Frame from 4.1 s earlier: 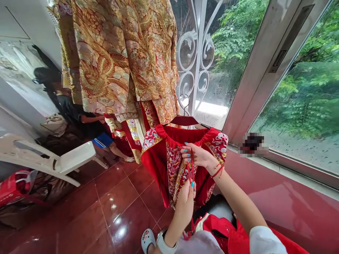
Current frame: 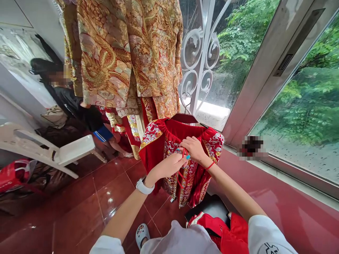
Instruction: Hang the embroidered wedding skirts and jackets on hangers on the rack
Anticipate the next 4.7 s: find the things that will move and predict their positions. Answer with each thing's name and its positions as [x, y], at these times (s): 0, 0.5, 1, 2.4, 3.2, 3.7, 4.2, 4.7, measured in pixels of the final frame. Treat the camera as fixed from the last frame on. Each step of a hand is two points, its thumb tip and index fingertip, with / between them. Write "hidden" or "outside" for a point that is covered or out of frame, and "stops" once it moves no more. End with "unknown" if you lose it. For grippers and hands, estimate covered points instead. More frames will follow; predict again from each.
left hand: [187, 155]/[181, 167] [183, 139]/[187, 141] [178, 132]/[185, 128] [179, 148]/[178, 139] [177, 139]/[174, 144] [178, 142]/[180, 138] [189, 139]/[193, 131] [187, 141]/[191, 139]
right hand: [179, 149]/[180, 149] [189, 143]/[183, 148] [189, 150]/[186, 151] [206, 146]/[202, 146] [196, 137]/[199, 145] [204, 144]/[202, 145] [188, 136]/[188, 141] [190, 139]/[188, 143]

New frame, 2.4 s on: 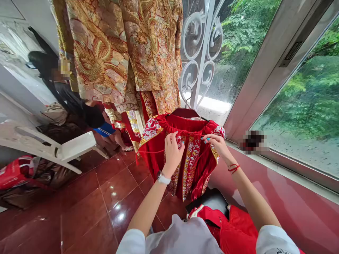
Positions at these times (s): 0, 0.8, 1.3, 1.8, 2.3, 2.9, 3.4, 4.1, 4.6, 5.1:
red embroidered drawstring skirt: [183, 155] [183, 154] [183, 155] [181, 154] [182, 154] [181, 155] [186, 154] [178, 148] [175, 146] [179, 147]
left hand: [179, 143]/[178, 135] [178, 134]/[174, 139] [178, 137]/[180, 133] [190, 134]/[193, 126] [187, 136]/[192, 134] [190, 140]/[192, 133] [185, 144]/[186, 141] [181, 146]/[182, 139] [178, 147]/[181, 145] [170, 138]/[168, 135]
right hand: [207, 141]/[203, 141] [197, 132]/[200, 140] [205, 139]/[202, 140] [188, 131]/[188, 136] [191, 134]/[189, 138] [192, 137]/[190, 140] [199, 149]/[197, 147] [196, 146]/[194, 147] [191, 139]/[190, 138] [200, 136]/[198, 139]

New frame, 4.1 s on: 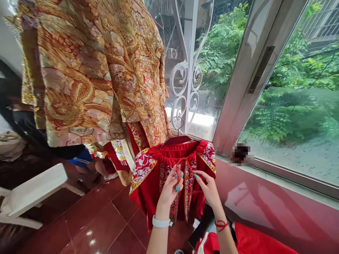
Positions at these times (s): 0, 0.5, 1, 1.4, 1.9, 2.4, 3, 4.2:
red embroidered drawstring skirt: [176, 180] [172, 178] [176, 179] [175, 181] [175, 181] [175, 170] [172, 172] [176, 177]
left hand: [179, 178]/[178, 167] [176, 181]/[178, 176] [165, 170]/[163, 166] [168, 173]/[166, 166] [177, 171]/[178, 160] [180, 166]/[178, 155] [177, 169]/[177, 158] [181, 162]/[186, 157]
right hand: [195, 175]/[192, 174] [188, 166]/[186, 164] [196, 161]/[195, 164] [197, 171]/[193, 170] [184, 160]/[182, 164] [212, 187]/[210, 184] [187, 162]/[186, 160] [181, 162]/[181, 166]

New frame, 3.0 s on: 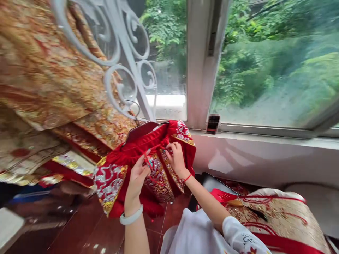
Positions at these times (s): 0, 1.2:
left hand: [152, 164]/[150, 152] [155, 155]/[159, 147]
right hand: [164, 151]/[162, 150] [152, 156]/[155, 160]

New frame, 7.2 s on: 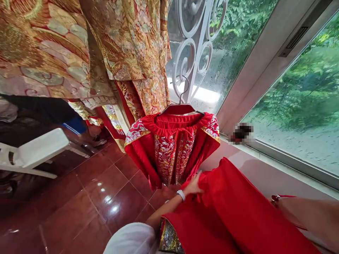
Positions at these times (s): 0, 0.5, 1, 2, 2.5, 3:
red embroidered jacket: [233, 215] [233, 222] [199, 193] [186, 197] [136, 201] [40, 203]
left hand: [207, 188]/[205, 174] [218, 187]/[224, 180] [182, 171]/[181, 171] [155, 191]/[164, 181] unknown

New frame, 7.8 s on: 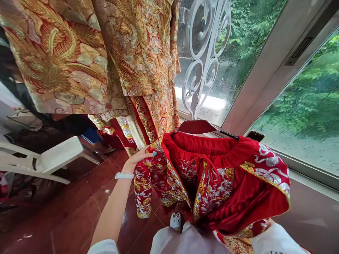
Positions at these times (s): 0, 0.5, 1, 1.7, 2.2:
red embroidered drawstring skirt: hidden hidden [204, 167] [196, 161] [195, 160]
red embroidered jacket: [156, 180] [159, 176] [164, 170] [163, 167] [159, 175]
left hand: [156, 154]/[156, 146] [164, 151]/[162, 150] [160, 145]/[161, 136] [165, 146]/[164, 132] [160, 150]/[161, 136]

